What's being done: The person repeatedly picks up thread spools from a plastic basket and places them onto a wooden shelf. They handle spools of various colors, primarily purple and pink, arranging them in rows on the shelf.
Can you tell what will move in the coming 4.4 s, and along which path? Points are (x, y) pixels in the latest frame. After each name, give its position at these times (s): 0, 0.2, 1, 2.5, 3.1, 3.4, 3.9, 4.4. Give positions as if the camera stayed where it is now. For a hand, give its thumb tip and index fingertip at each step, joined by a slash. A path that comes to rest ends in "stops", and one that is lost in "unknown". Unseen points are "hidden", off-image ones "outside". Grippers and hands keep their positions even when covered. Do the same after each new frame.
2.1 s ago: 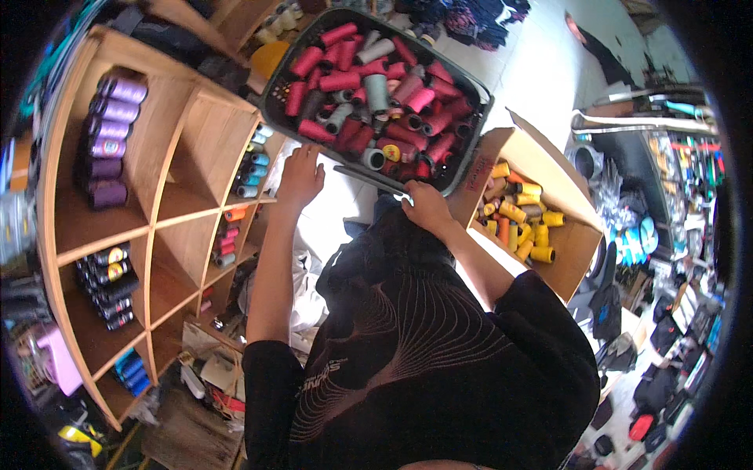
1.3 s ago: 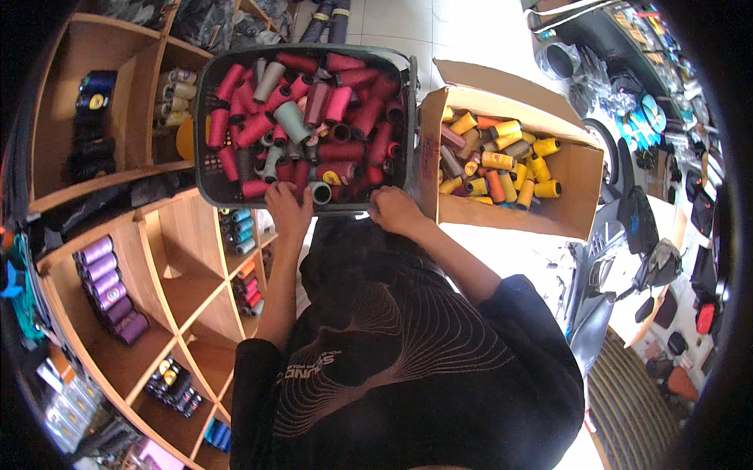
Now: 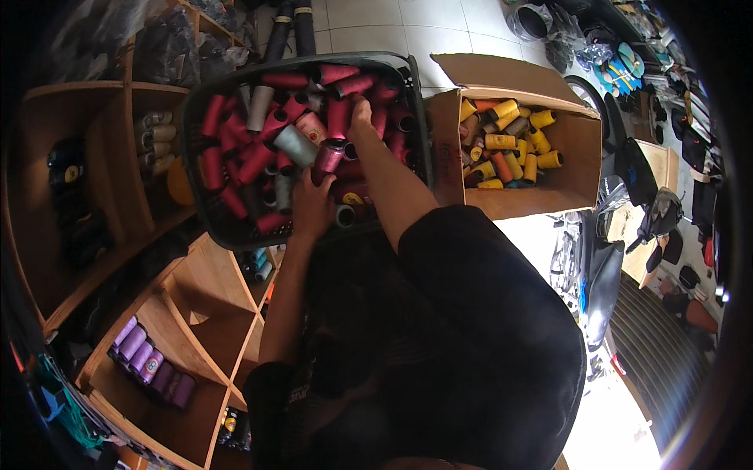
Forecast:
purple thread spool: hidden hidden (317, 190) (265, 239) (253, 124) (282, 112) (272, 132) (268, 166)
left hand: (327, 198)/(330, 176) (327, 199)/(329, 176) (317, 182)/(318, 175) (266, 225)/(264, 225) (271, 123)/(251, 127) (281, 119)/(266, 106) (279, 149)/(260, 133) (283, 185)/(265, 162)
right hand: (350, 94)/(339, 94) (340, 100)/(338, 103) (340, 210)/(336, 192) (282, 117)/(282, 97) (331, 154)/(324, 118) (325, 174)/(319, 146) (305, 140)/(312, 108) (332, 171)/(330, 156)

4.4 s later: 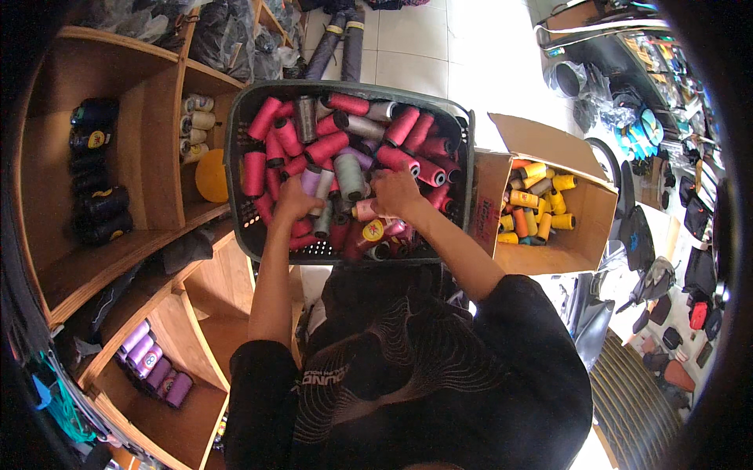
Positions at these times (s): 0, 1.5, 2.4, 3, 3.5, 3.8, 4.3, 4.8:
purple thread spool: (309, 181) (293, 228) (319, 319) (305, 341) (227, 384) (177, 387) (168, 379) (170, 380)
purple thread spool: (358, 157) hidden (356, 143) (369, 192) (256, 317) (190, 367) (155, 359) (161, 368)
left hand: (321, 203)/(306, 175) (279, 217)/(294, 212) (305, 314)/(316, 295) (297, 334)/(295, 314) (223, 364)/(216, 360) (175, 366)/(176, 376) (172, 359)/(171, 371) (181, 356)/(181, 361)
right hand: (374, 202)/(374, 186) (365, 157)/(362, 148) (364, 144)/(369, 131) (385, 183)/(377, 159) (254, 290)/(243, 271) (181, 344)/(167, 327) (157, 349)/(139, 335) (172, 337)/(155, 331)

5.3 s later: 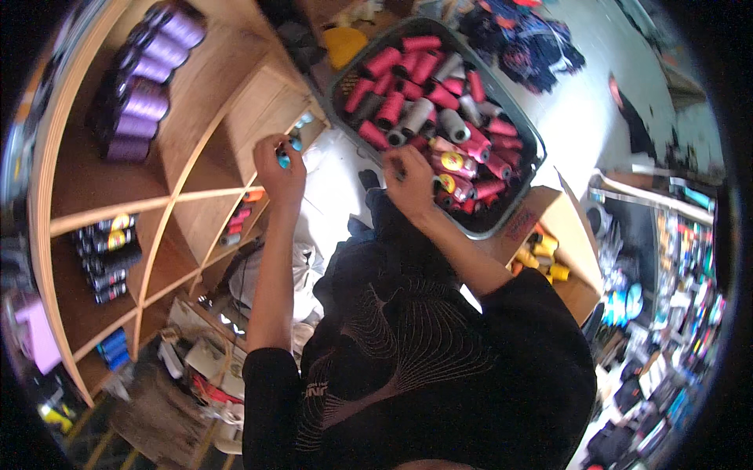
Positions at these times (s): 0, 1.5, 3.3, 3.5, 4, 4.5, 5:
purple thread spool: hidden hidden (426, 122) (367, 124) (173, 89) (161, 83) (157, 82)
purple thread spool: hidden hidden (492, 142) (443, 120) (257, 64) (183, 54) (173, 50)
large gray-green thread spool: (453, 125) (448, 152) (455, 130) stops
left hand: (289, 146)/(286, 139) (435, 135)/(435, 133) (418, 101)/(415, 105) (352, 109)/(368, 112) (193, 76)/(162, 86) (173, 81)/(153, 89) (171, 88)/(164, 86)
right hand: (391, 165)/(391, 159) (449, 141)/(458, 150) (493, 161)/(491, 149) (453, 144)/(449, 120) (271, 89)/(272, 55) (186, 69)/(190, 45) (185, 64)/(190, 39)

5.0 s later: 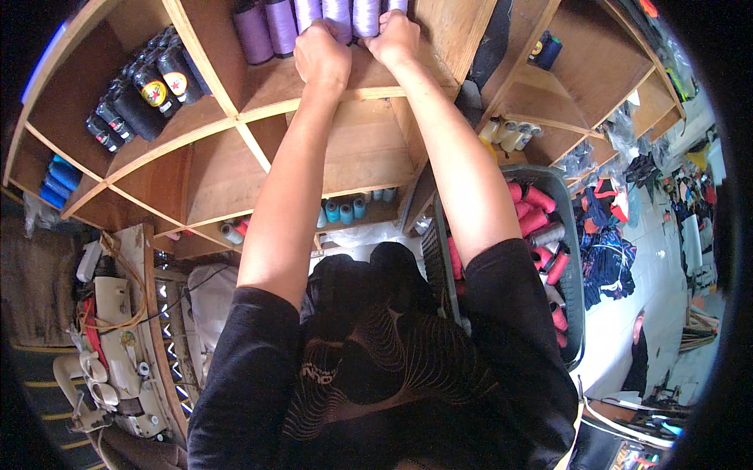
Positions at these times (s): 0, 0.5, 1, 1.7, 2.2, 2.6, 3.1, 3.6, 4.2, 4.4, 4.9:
purple thread spool: hidden hidden hidden hidden hidden (513, 265) (543, 275) (415, 142) (410, 42) (401, 32) (401, 31)
left hand: (336, 38)/(332, 32) (368, 55)/(368, 45) (458, 245)/(465, 237) (477, 284)/(484, 257) (449, 292)/(464, 275) (434, 297)/(444, 283) (409, 268)/(419, 253) (424, 175)/(395, 135) (311, 73)/(283, 60) (310, 72)/(283, 62) (293, 77)/(281, 54)
right hand: (359, 40)/(382, 26) (391, 57)/(399, 49) (480, 333)/(502, 323) (492, 277)/(490, 275) (467, 279)/(468, 276) (495, 276)/(493, 276) (563, 280)/(566, 278) (470, 152)/(517, 112) (402, 36)/(417, 26) (394, 25)/(415, 18) (408, 122)/(422, 109)

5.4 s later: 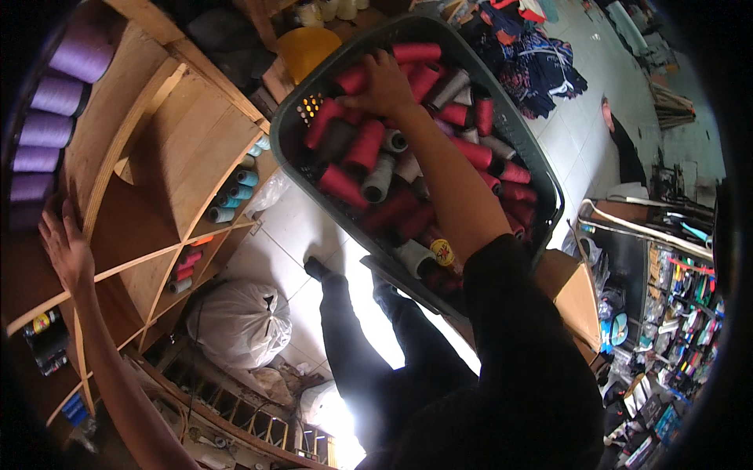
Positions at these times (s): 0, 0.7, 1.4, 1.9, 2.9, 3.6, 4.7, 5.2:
purple thread spool: (444, 126) (352, 118) (89, 169) (36, 220) (33, 241) stops
purple thread spool: hidden hidden hidden hidden (397, 83) (371, 80) (102, 139) (37, 209)
left hand: (69, 214)/(55, 198) (61, 213)/(58, 213) (104, 233)/(91, 233) (100, 214)/(68, 216) (77, 153)/(50, 169) (81, 144)/(57, 155) (74, 158)/(50, 179) (77, 210)/(62, 220)
right hand: (347, 100)/(366, 56) (439, 126)/(430, 112) (95, 145)/(93, 79) (41, 213)/(30, 187) (420, 163)/(422, 148) (366, 83)/(377, 73) (119, 146)/(125, 80) (41, 206)/(31, 171)

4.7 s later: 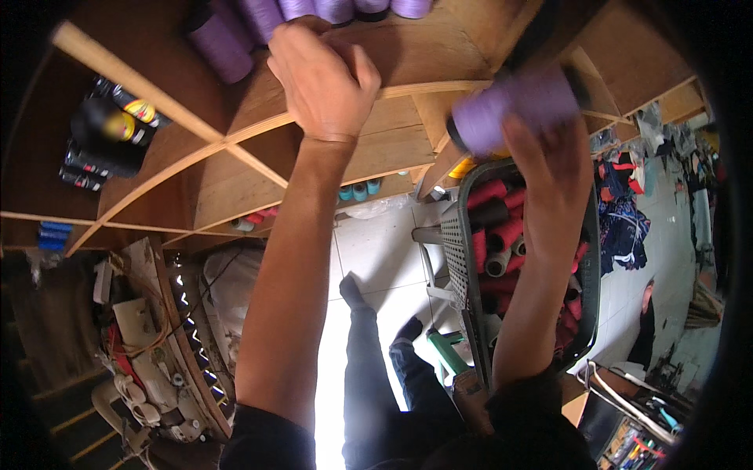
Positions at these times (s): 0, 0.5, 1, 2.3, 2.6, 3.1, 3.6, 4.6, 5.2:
purple thread spool: (515, 112) (268, 30) (262, 25) stops
purple thread spool: hidden hidden hidden hidden (554, 205) (554, 185) (327, 21) (303, 9) (303, 9)
left hand: (359, 45)/(321, 29) (304, 80)/(276, 70) (284, 81)/(268, 75) (261, 90)/(259, 83) (252, 88)/(253, 83) (282, 87)/(278, 79) (290, 92)/(278, 77) (276, 90)/(264, 61) (222, 80)/(218, 67)
right hand: (508, 125)/(530, 95) (266, 34)/outside (436, 154)/(438, 140) (535, 205)/(546, 199) (556, 225)/(568, 198) (548, 194)/(564, 171) (310, 17)/(333, 1) (463, 251)/(469, 245) (545, 224)/(553, 203)

